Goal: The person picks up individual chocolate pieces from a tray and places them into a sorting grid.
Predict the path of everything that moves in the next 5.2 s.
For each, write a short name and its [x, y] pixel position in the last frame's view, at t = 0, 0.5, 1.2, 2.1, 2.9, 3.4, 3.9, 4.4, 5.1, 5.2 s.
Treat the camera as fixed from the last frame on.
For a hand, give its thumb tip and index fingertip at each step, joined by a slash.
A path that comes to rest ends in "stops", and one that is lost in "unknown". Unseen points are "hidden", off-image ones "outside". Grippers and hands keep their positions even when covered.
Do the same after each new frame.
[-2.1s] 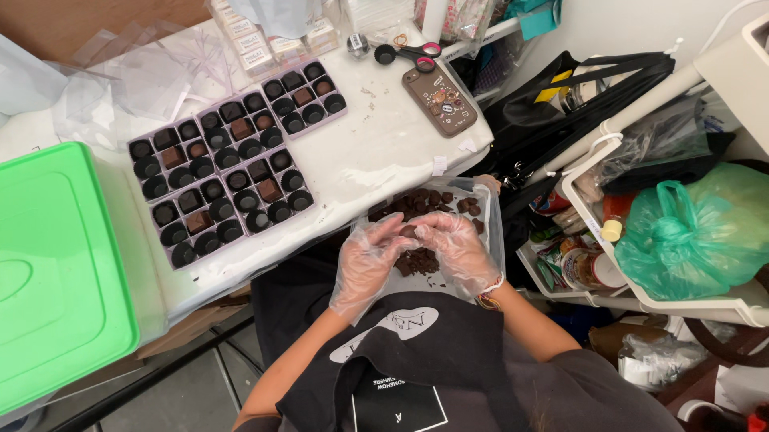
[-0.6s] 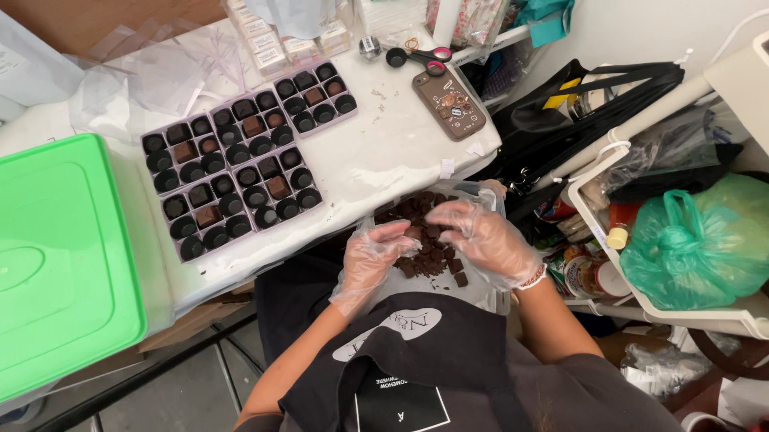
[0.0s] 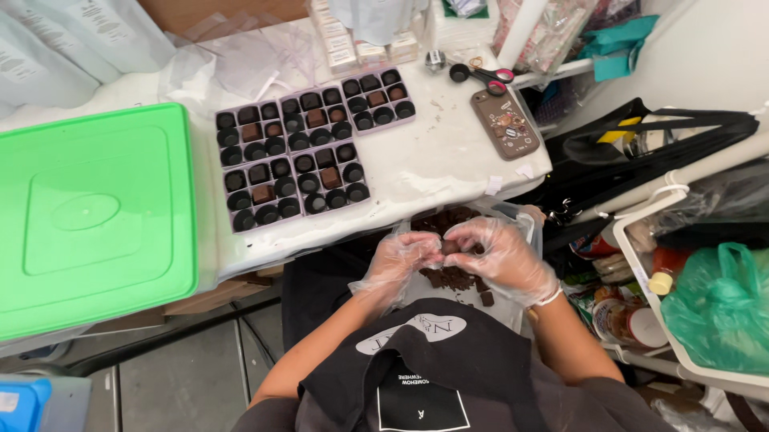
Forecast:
round brown chocolate: [449, 246] [355, 139] hidden [354, 174] stops
left hand: [434, 242]/[436, 236] [432, 257]/[431, 251] [424, 251]/[425, 251] [419, 247]/[419, 244] [405, 235]/[411, 234] [403, 235]/[409, 234] [403, 234]/[409, 234] [400, 236]/[405, 235] [449, 270]/[441, 254] [448, 265]/[440, 253]
right hand: [449, 261]/[447, 239] [360, 163]/[348, 137] [351, 178]/[337, 168] [394, 170]/[388, 169] [479, 231]/[467, 224] [446, 261]/[441, 248] [440, 269]/[434, 263] [442, 267]/[438, 256] [451, 251]/[449, 250] [454, 251]/[449, 249]

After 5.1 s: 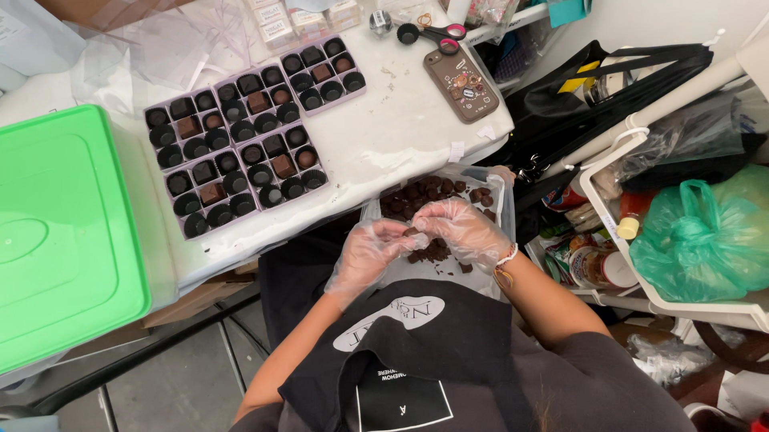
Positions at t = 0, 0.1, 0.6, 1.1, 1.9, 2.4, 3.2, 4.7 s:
left hand: [418, 245]/[409, 229] [415, 240]/[407, 228] [402, 230]/[403, 226] [409, 232]/[408, 229] [426, 243]/[413, 227] [424, 245]/[415, 232] [414, 235]/[409, 223] [422, 246]/[417, 248]
right hand: [417, 224]/[415, 224] [421, 224]/[415, 223] [414, 243]/[408, 221] [409, 248]/[406, 229] [421, 233]/[418, 225] [418, 225]/[420, 229] [421, 232]/[411, 221] [406, 193]/[397, 170]

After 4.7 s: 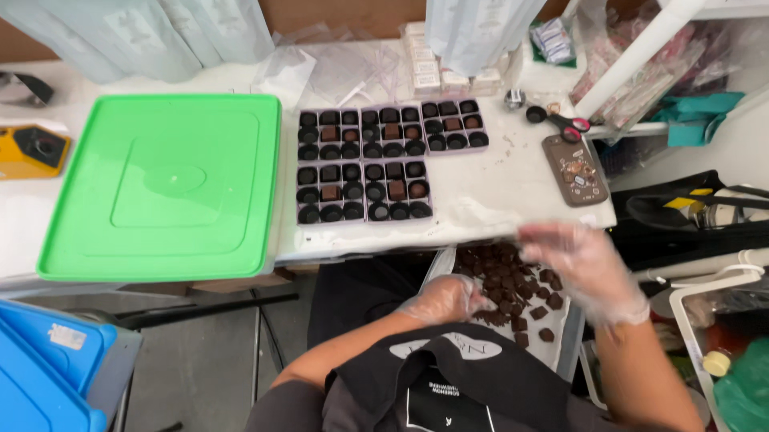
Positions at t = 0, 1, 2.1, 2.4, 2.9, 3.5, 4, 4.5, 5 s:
round brown chocolate: hidden hidden hidden hidden [488, 257] [494, 291] [392, 202] [308, 128] [307, 134]
left hand: [491, 307]/[483, 307] [465, 291]/[472, 285] [444, 275]/[445, 273] [444, 271]/[443, 272] [449, 278]/[450, 278] [489, 305]/[483, 278] [472, 283]/[470, 275] [462, 293]/[460, 288] [442, 282]/[442, 281]
right hand: [515, 253]/[510, 231] [349, 194]/[342, 195] [514, 273]/[499, 272] [470, 258]/[459, 251] [473, 266]/[472, 251] [498, 303]/[501, 288] [487, 254]/[488, 232] [312, 133]/[303, 124] [301, 136]/[298, 136]

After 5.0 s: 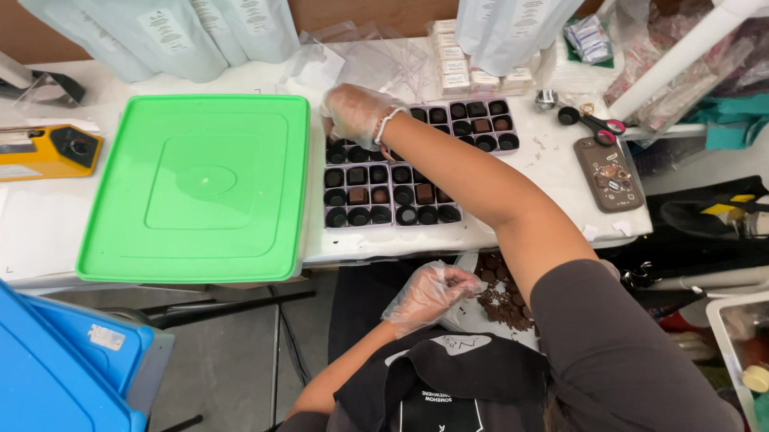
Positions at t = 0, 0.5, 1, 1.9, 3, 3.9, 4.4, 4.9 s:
left hand: [480, 288]/[479, 287] [472, 285]/[475, 286] [468, 280]/[470, 279] [430, 269]/[432, 267] [422, 268]/[428, 269] stops
right hand: [333, 136]/[329, 135] [360, 121]/[356, 119] [512, 253]/[502, 250] [340, 147]/[336, 139] [340, 140]/[333, 136] [338, 131]/[331, 126] [336, 130]/[332, 125] [338, 139]/[340, 134]

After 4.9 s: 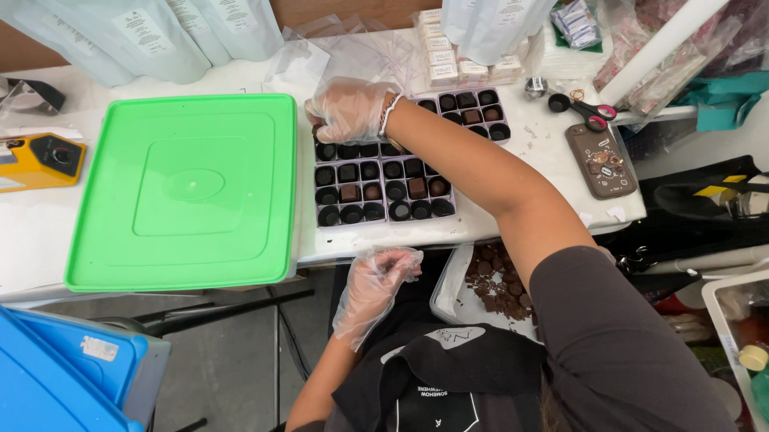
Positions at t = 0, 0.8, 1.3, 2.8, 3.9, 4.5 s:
left hand: [412, 259]/[418, 259] [412, 259]/[415, 257] [411, 258]/[419, 262] [446, 268]/[448, 263] [387, 162]/[337, 134] [496, 283]/[490, 216]
right hand: [324, 133]/[325, 127] [324, 135]/[323, 131] [328, 130]/[325, 128] [489, 207]/[464, 204] [540, 269]/[533, 260] [508, 256]/[509, 254]

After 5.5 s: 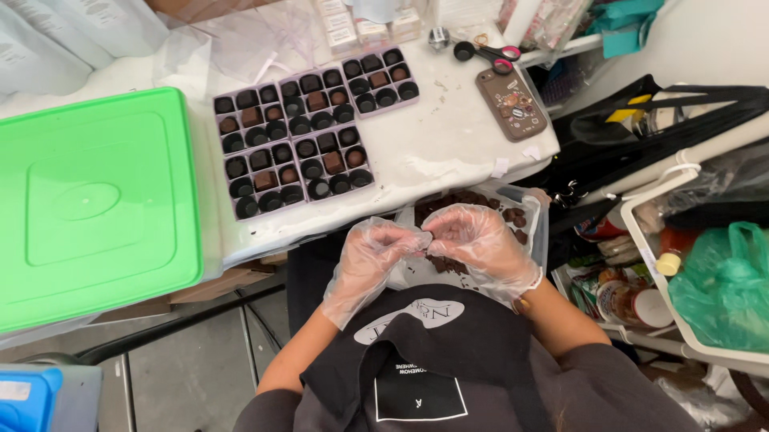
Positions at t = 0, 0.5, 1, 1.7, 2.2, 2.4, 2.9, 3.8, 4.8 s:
round brown chocolate: [427, 238] [297, 96] [289, 105] stops
left hand: [425, 244]/[421, 230] [409, 244]/[418, 238] [394, 245]/[404, 236] [392, 244]/[403, 237] [393, 245]/[403, 239] [394, 247]/[403, 240] [401, 236]/[404, 227] [411, 237]/[418, 230] [449, 249]/[447, 227]
right hand: [423, 248]/[421, 223] [303, 98]/[290, 89] [293, 105]/[286, 102] [291, 107]/[285, 108] [296, 104]/[292, 99] [290, 84]/[288, 90] [462, 212]/[453, 210] [440, 217]/[446, 207] [460, 240]/[462, 226]

